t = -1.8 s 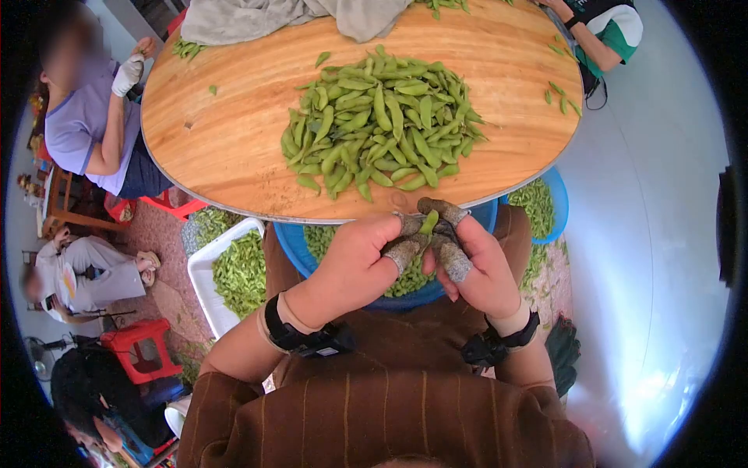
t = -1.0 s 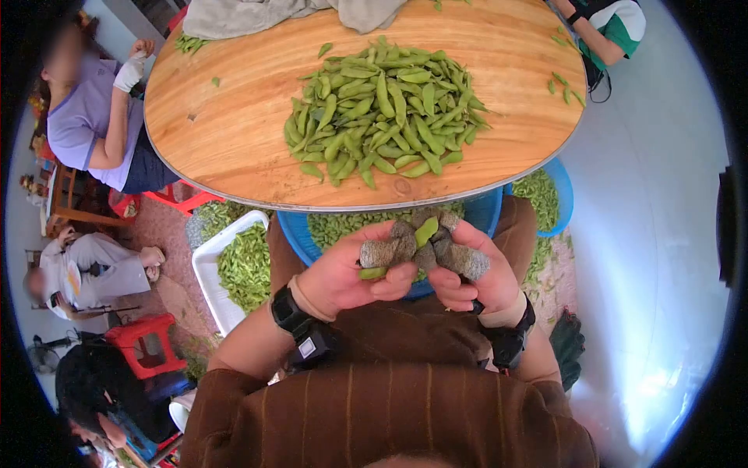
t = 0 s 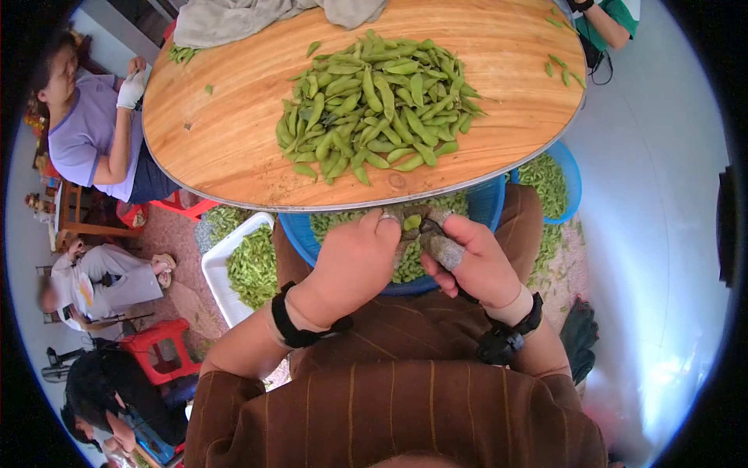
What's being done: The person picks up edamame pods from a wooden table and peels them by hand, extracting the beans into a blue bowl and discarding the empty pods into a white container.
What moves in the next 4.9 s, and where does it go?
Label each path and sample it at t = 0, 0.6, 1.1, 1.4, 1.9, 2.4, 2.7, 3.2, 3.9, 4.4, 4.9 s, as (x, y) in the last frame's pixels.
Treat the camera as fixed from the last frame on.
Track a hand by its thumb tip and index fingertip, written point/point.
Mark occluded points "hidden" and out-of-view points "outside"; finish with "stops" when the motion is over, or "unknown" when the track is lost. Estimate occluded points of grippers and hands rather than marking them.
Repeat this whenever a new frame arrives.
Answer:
green edamame pod: (411, 222) (403, 242) (386, 245) (386, 250) (385, 252) (372, 239) (362, 227) (380, 231) (385, 229) (394, 238) (371, 254)
small black snips: (432, 230) (421, 241) (413, 234) (403, 243) (402, 237) (392, 242) (414, 244) (415, 241) (410, 240) (413, 242) (388, 255)
left hand: (389, 241)/(386, 232) (383, 258)/(398, 263) (383, 265)/(397, 274) (372, 271)/(395, 270) (373, 266)/(390, 269) (357, 221)/(371, 205) (354, 240)/(361, 223) (376, 251)/(384, 248) (363, 253)/(368, 240) (389, 253)/(388, 256) (350, 270)/(348, 265)
right hand: (430, 242)/(419, 240) (405, 260)/(421, 240) (416, 246)/(419, 234) (408, 253)/(406, 240) (402, 255)/(405, 232) (393, 254)/(395, 240) (404, 255)/(418, 245) (414, 262)/(400, 238) (414, 261)/(393, 238) (413, 249)/(394, 238) (391, 266)/(376, 262)

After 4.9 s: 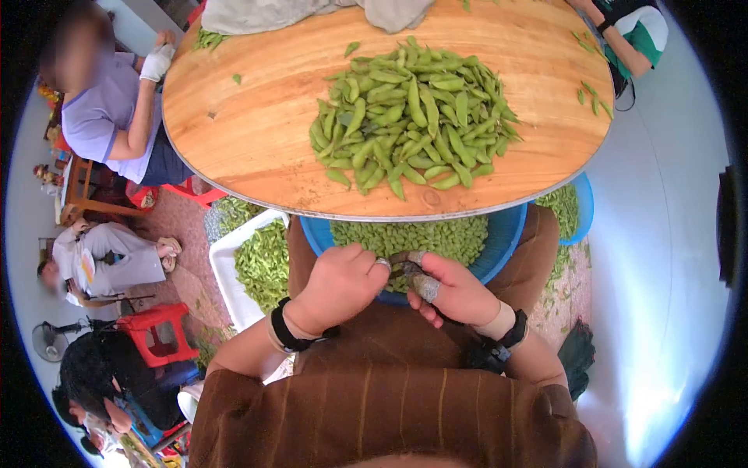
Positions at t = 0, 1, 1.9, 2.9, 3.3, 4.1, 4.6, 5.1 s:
green edamame pod: (396, 268) (411, 262) (317, 243) hidden hidden hidden hidden hidden
green edamame pod: hidden hidden hidden (444, 234) (443, 253) (422, 275) (339, 269) hidden
small black snips: (414, 270) (433, 250) (485, 230) (470, 256) (466, 259) (439, 275) (480, 225) (502, 223)
left hand: (373, 281)/(372, 276) (394, 269)/(397, 266) (318, 270)/(321, 251) (423, 257)/(431, 244) (429, 261)/(431, 267) (414, 271)/(412, 283) (335, 276)/(331, 275) (379, 252)/(387, 229)
right hand: (415, 281)/(401, 276) (431, 265)/(442, 252) (465, 237)/(469, 214) (455, 274)/(458, 252) (460, 277)/(441, 247) (431, 289)/(441, 272) (467, 233)/(472, 210) (489, 224)/(496, 199)

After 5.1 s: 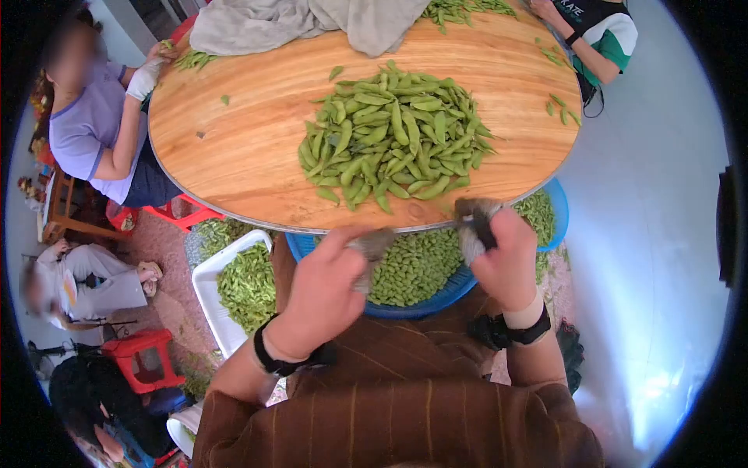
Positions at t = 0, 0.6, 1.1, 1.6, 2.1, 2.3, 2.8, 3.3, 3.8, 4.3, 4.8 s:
green edamame pod: hidden (432, 237) (440, 255) (422, 249) (422, 254) (420, 254) (422, 265) (409, 266) (415, 249) (416, 255) (405, 254)
small black snips: (482, 227) (460, 253) (459, 257) (446, 261) (446, 264) (444, 264) (450, 270) (436, 258) (431, 268) (428, 267) (422, 267)
left hand: (370, 261)/(377, 239) (414, 263)/(422, 250) (418, 277)/(418, 265) (406, 270)/(412, 261) (411, 271)/(419, 260) (407, 266)/(412, 259) (400, 261)/(410, 268) (395, 274)/(396, 282) (399, 269)/(401, 276) (395, 272)/(404, 277) (398, 269)/(399, 270)
right hand: (470, 229)/(475, 205) (452, 271)/(445, 246) (454, 267)/(438, 253) (440, 267)/(428, 265) (438, 276)/(423, 258) (439, 279)/(428, 271) (434, 282)/(428, 258) (425, 276)/(433, 263) (427, 284)/(415, 275) (427, 274)/(415, 268) (424, 286)/(407, 274)

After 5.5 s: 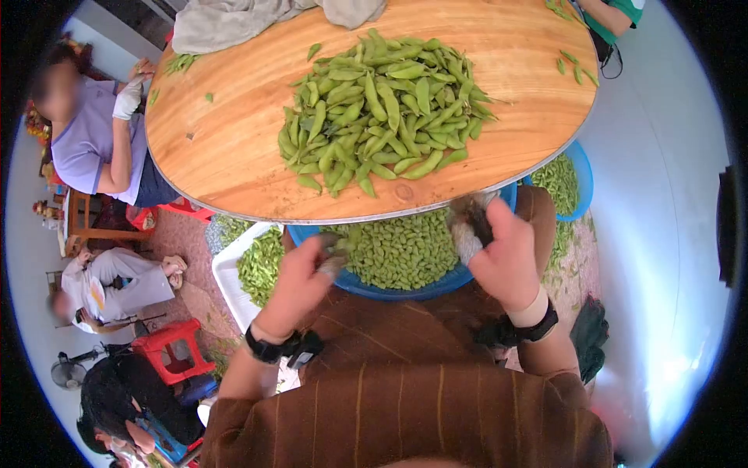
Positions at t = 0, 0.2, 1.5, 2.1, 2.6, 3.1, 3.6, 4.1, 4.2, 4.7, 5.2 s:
green edamame pod: (453, 157) (453, 157) (458, 179) (436, 229) (418, 245) (347, 278) hidden hidden hidden hidden hidden
green edamame pod: hidden hidden hidden hidden hidden hidden (422, 192) (402, 232) (405, 235) (418, 259) (416, 262)
small black snips: (478, 222) (478, 166) (489, 200) (463, 245) (443, 253) (436, 251) (460, 208) (439, 253) (435, 255) (438, 264) (450, 241)
left hand: (334, 259)/(336, 244) (274, 274)/(267, 253) (444, 200)/(451, 199) (406, 243)/(421, 238) (394, 255)/(403, 260) (338, 291)/(341, 291) (359, 270)/(364, 258) (393, 258)/(407, 250) (391, 259)/(404, 251) (402, 274)/(401, 275) (399, 275)/(386, 270)
right hand: (460, 232)/(465, 213) (473, 179)/(480, 155) (478, 222)/(471, 186) (454, 260)/(438, 236) (428, 267)/(419, 243) (423, 259)/(434, 246) (439, 213)/(446, 190) (426, 277)/(430, 257) (428, 274)/(429, 260) (440, 277)/(411, 261) (441, 254)/(430, 242)

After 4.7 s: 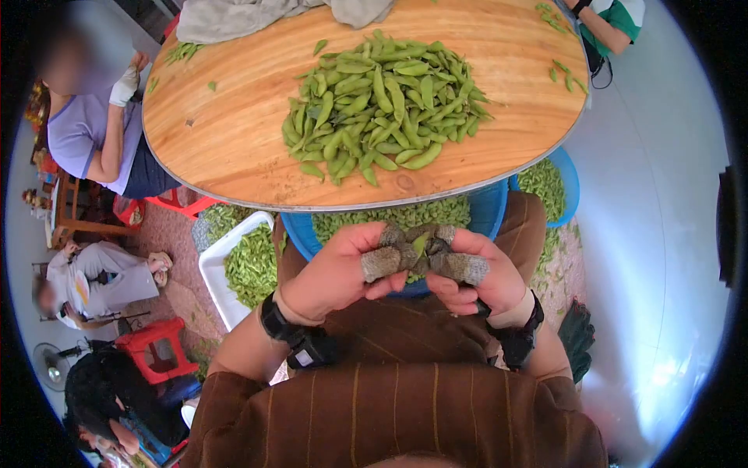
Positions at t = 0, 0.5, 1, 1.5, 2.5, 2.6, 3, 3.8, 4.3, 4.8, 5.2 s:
green edamame pod: (421, 243) (415, 249) (421, 231) (390, 243) (399, 222) (407, 227) (413, 244) (408, 245) (404, 243) (403, 244) (414, 260)
small black snips: (439, 248) (449, 229) (442, 242) (457, 254) (429, 235) (442, 229) (437, 235) (442, 226) (450, 232) (574, 247) (440, 256)
left hand: (405, 257)/(404, 259) (399, 262)/(387, 257) (409, 244)/(404, 236) (382, 248)/(388, 260) (395, 240)/(400, 249) (398, 246)/(401, 254) (406, 260)/(404, 264) (387, 248)/(403, 234) (404, 248)/(409, 253) (397, 251)/(401, 257) (391, 270)/(401, 270)
right hand: (442, 261)/(413, 245) (440, 242)/(429, 230) (437, 247)/(425, 243) (451, 237)/(437, 221) (422, 245)/(417, 237) (432, 234)/(427, 226) (422, 247)/(417, 230) (427, 235)/(426, 230) (438, 240)/(440, 218) (566, 250)/(572, 241) (424, 269)/(435, 258)

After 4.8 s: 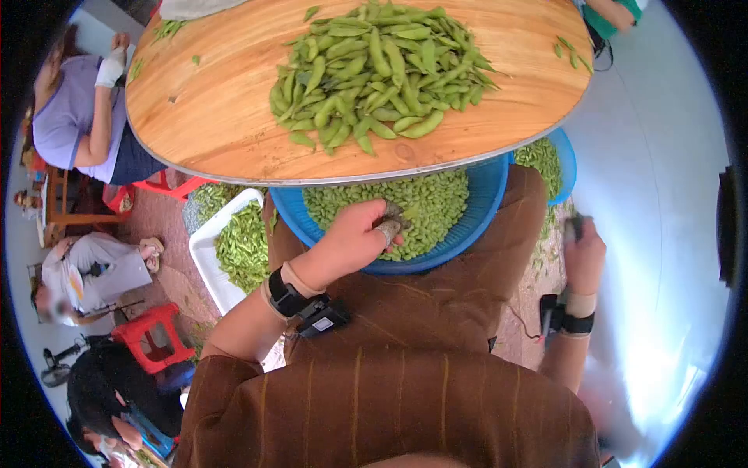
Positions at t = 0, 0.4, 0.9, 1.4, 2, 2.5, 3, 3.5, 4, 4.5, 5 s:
green edamame pod: (401, 219) (414, 237) (411, 244) (395, 229) (402, 227) (276, 254) hidden hidden hidden hidden hidden
green edamame pod: hidden hidden hidden hidden hidden hidden (422, 148) (449, 130) (435, 172) (420, 215) (404, 198)
small black snips: (577, 227) (441, 232) (441, 228) (437, 211) (428, 220) (452, 201) (449, 152) (485, 160) (493, 172) (454, 193) (432, 214)
left hand: (395, 227)/(399, 233) (389, 247)/(399, 247) (393, 260)/(412, 259) (382, 238)/(390, 239) (390, 234)/(392, 241) (286, 268)/(284, 259) (383, 198)/(387, 181) (419, 173)/(421, 157) (425, 195)/(418, 179) (414, 241)/(412, 240) (395, 231)/(408, 216)
right hand: (569, 229)/(575, 220) (425, 246)/(436, 234) (427, 247)/(430, 246) (418, 232)/(415, 225) (418, 227)/(423, 219) (435, 214)/(439, 199) (460, 169)/(452, 142) (478, 170)/(477, 151) (471, 174)/(468, 165) (434, 205)/(433, 178) (428, 238)/(414, 215)

